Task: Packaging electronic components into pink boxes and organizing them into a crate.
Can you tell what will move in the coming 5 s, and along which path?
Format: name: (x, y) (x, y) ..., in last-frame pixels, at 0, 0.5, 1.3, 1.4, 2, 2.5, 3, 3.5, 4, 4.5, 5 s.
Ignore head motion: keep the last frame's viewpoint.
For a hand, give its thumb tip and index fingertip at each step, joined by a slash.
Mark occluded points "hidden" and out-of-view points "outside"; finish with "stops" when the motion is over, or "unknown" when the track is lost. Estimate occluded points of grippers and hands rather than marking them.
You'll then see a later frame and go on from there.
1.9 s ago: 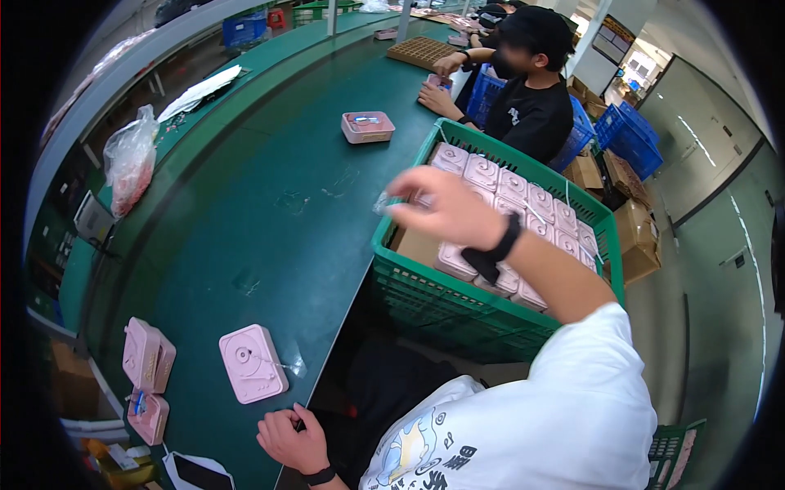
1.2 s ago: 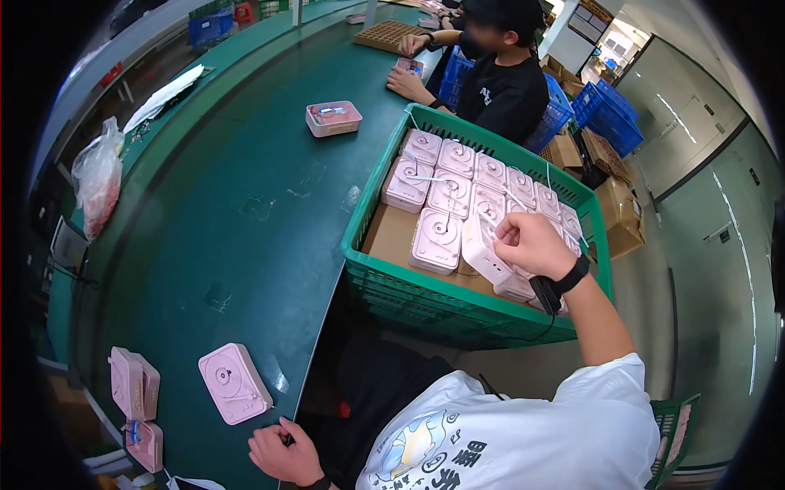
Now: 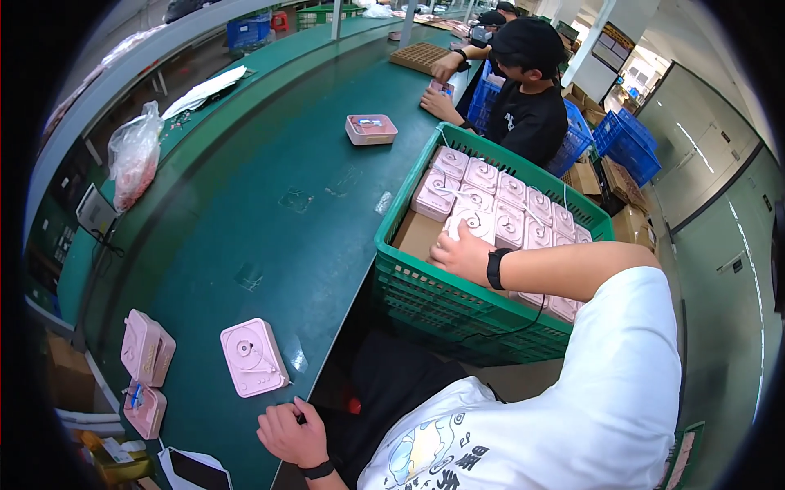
pink record-player-style box: (254, 358) (254, 358) (237, 420) (235, 420) (226, 415) (244, 397) (245, 391) (246, 384) (230, 405) (224, 422) (220, 430)
pink box with white ribbon cable: (471, 229) (464, 205) (252, 347) (252, 347) (257, 344) stops
pink box with white ribbon cable: (451, 245) (452, 237) (245, 380) (244, 379) (236, 390) stops
pink box with blue battery inside: (530, 295) (530, 295) hidden hidden hidden (538, 273) (519, 279) (527, 259) (336, 239) (338, 306) (280, 303)
left hand: (293, 400)/(295, 418) (295, 413)/(297, 430) (269, 445)/(225, 449) (269, 445)/(227, 450) (266, 427)/(227, 424) (285, 397)/(249, 402) unknown
right hand: (456, 267)/(434, 255) (470, 246)/(436, 206) (270, 417)/(249, 428) (270, 418)/(249, 429) (343, 340)/(315, 334) (537, 294)/(544, 254) (519, 295)/(520, 248) (524, 256)/(527, 227) (364, 260)/(362, 182) (318, 332)/(314, 272) (277, 313)/(265, 266)

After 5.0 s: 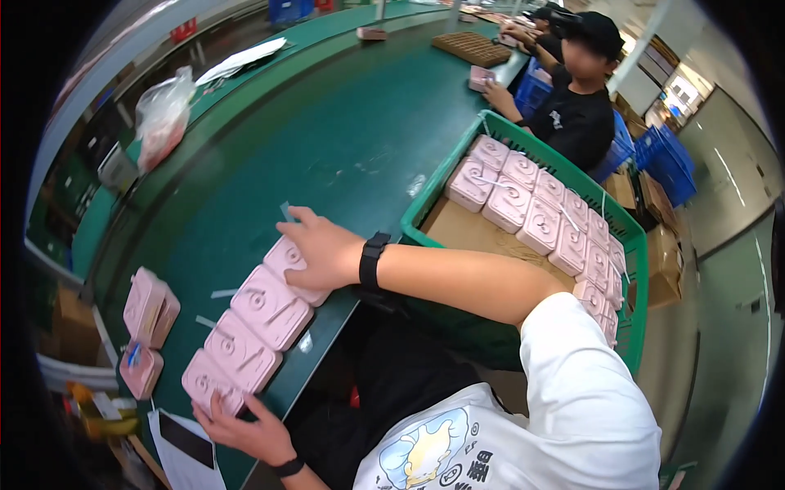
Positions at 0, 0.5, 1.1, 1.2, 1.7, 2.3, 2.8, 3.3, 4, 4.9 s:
pink record-player-style box: (212, 385) (211, 373) (214, 366) stops
pink box with blue battery inside: (300, 266) (316, 248) stops
left hand: (244, 395)/(211, 391) (258, 373)/(233, 373) (256, 364)/(245, 369) (258, 361)/(248, 368) (260, 362)/(253, 365) (264, 354)/(257, 352) (262, 360)/(241, 341) (263, 359)/(235, 345) (365, 322)/(350, 308) (392, 311)/(392, 309)
right hand: (294, 273)/(290, 224) (426, 317)/(421, 315) (441, 306)/(434, 301) (443, 303)/(435, 298) (451, 294)/(443, 291) unknown

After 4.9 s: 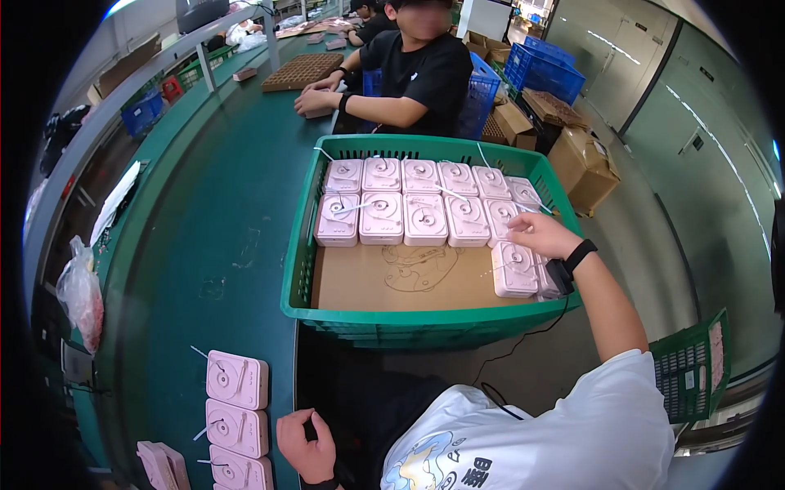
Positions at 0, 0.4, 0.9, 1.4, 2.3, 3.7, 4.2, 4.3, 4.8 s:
pink box with blue battery inside: (237, 380) (237, 380) (236, 397) (234, 418) (237, 418) (243, 377) (253, 382) (259, 380) hidden
left hand: (310, 417)/(309, 415) (321, 422)/(311, 416) (269, 469)/(212, 440) (260, 441)/(202, 418) (246, 433)/(205, 413) (223, 373)/(215, 358) (215, 373)/(209, 371) (210, 382)/(205, 380) (239, 367)/(233, 370)
right hand: (507, 239)/(509, 230) (415, 263)/(413, 257) (233, 404)/(225, 372) (221, 406)/(219, 396) (223, 407)/(215, 400) (226, 358)/(219, 354) (229, 363)/(222, 358) (235, 362)/(228, 356) (238, 364)/(237, 362)

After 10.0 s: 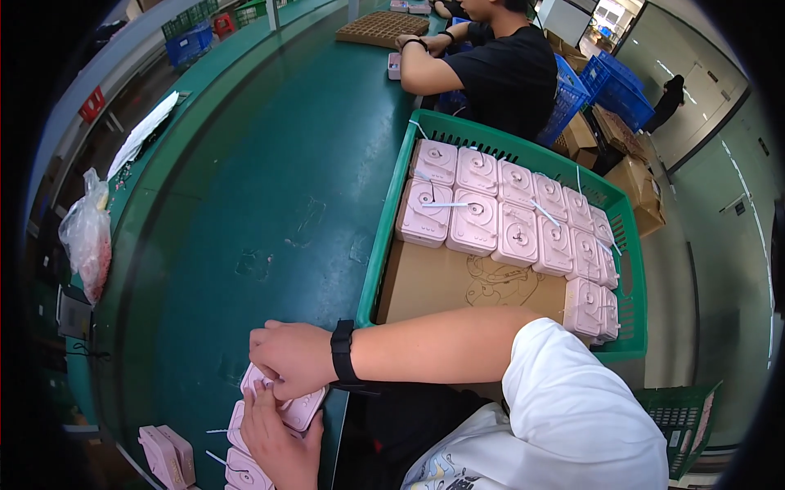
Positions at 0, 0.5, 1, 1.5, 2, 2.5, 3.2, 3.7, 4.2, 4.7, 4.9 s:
pink box with blue battery inside: (285, 393) (259, 356) (255, 388) (284, 391) (289, 402) (292, 408) (295, 411) (277, 444) (277, 442) (277, 446) (284, 445)
left hand: (312, 423)/(267, 389) (315, 410)/(276, 365) (295, 412)/(252, 373) (313, 416)/(271, 382) (309, 433)/(269, 398) (302, 445)/(257, 414) (290, 409)/(282, 394) (291, 428)/(286, 425) (295, 426)/(290, 429) (284, 414)/(262, 399) (294, 421)/(269, 403)
right hand: (278, 388)/(283, 375) (276, 370)/(276, 355) (272, 379)/(267, 359) (504, 86)/(577, 25) (340, 416)/(284, 364) (327, 421)/(270, 351) (292, 388)/(291, 355) (283, 398)/(285, 369) (286, 402)/(285, 379) (295, 400)/(281, 379) (304, 395)/(287, 375)

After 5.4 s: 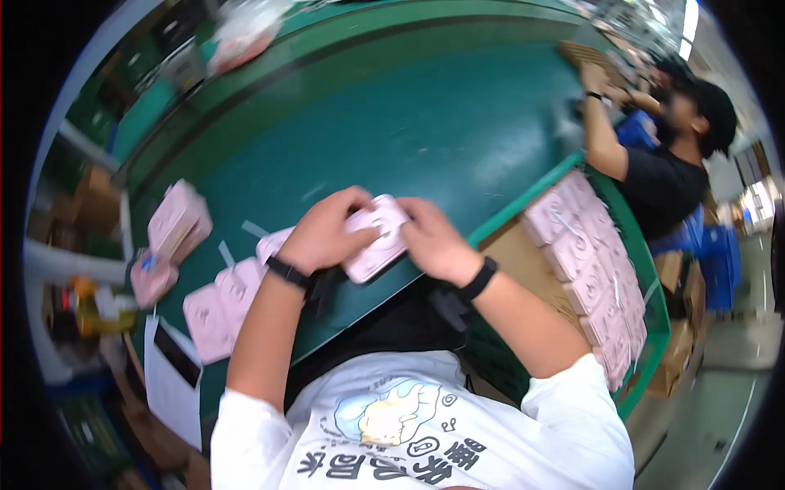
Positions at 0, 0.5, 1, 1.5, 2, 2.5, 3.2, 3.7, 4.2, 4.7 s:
pink box with white ribbon cable: (275, 249) (275, 249) (275, 249) (290, 266) (290, 262) (285, 269) (321, 256) (379, 242) (381, 257) (389, 259)
pink box with blue battery inside: (375, 238) (373, 228) (373, 225) (379, 193) (475, 123) (500, 104) (510, 92) stops
left hand: (371, 235)/(363, 210) (383, 222)/(376, 194) (385, 241)/(374, 188) (298, 222)/(306, 207) (329, 292)/(301, 246) (330, 277)/(308, 234) (337, 285)/(324, 242) (391, 276)/(381, 223) (388, 283)/(358, 204) (373, 295)/(340, 215)
right hand: (399, 224)/(389, 206) (399, 212)/(401, 190) (400, 197)/(404, 177) (414, 175)/(406, 171) (522, 114)/(499, 117) (521, 99)/(513, 99) (426, 188)/(420, 167) (385, 228)/(389, 196) (386, 223)/(388, 210) (380, 245)/(382, 234)

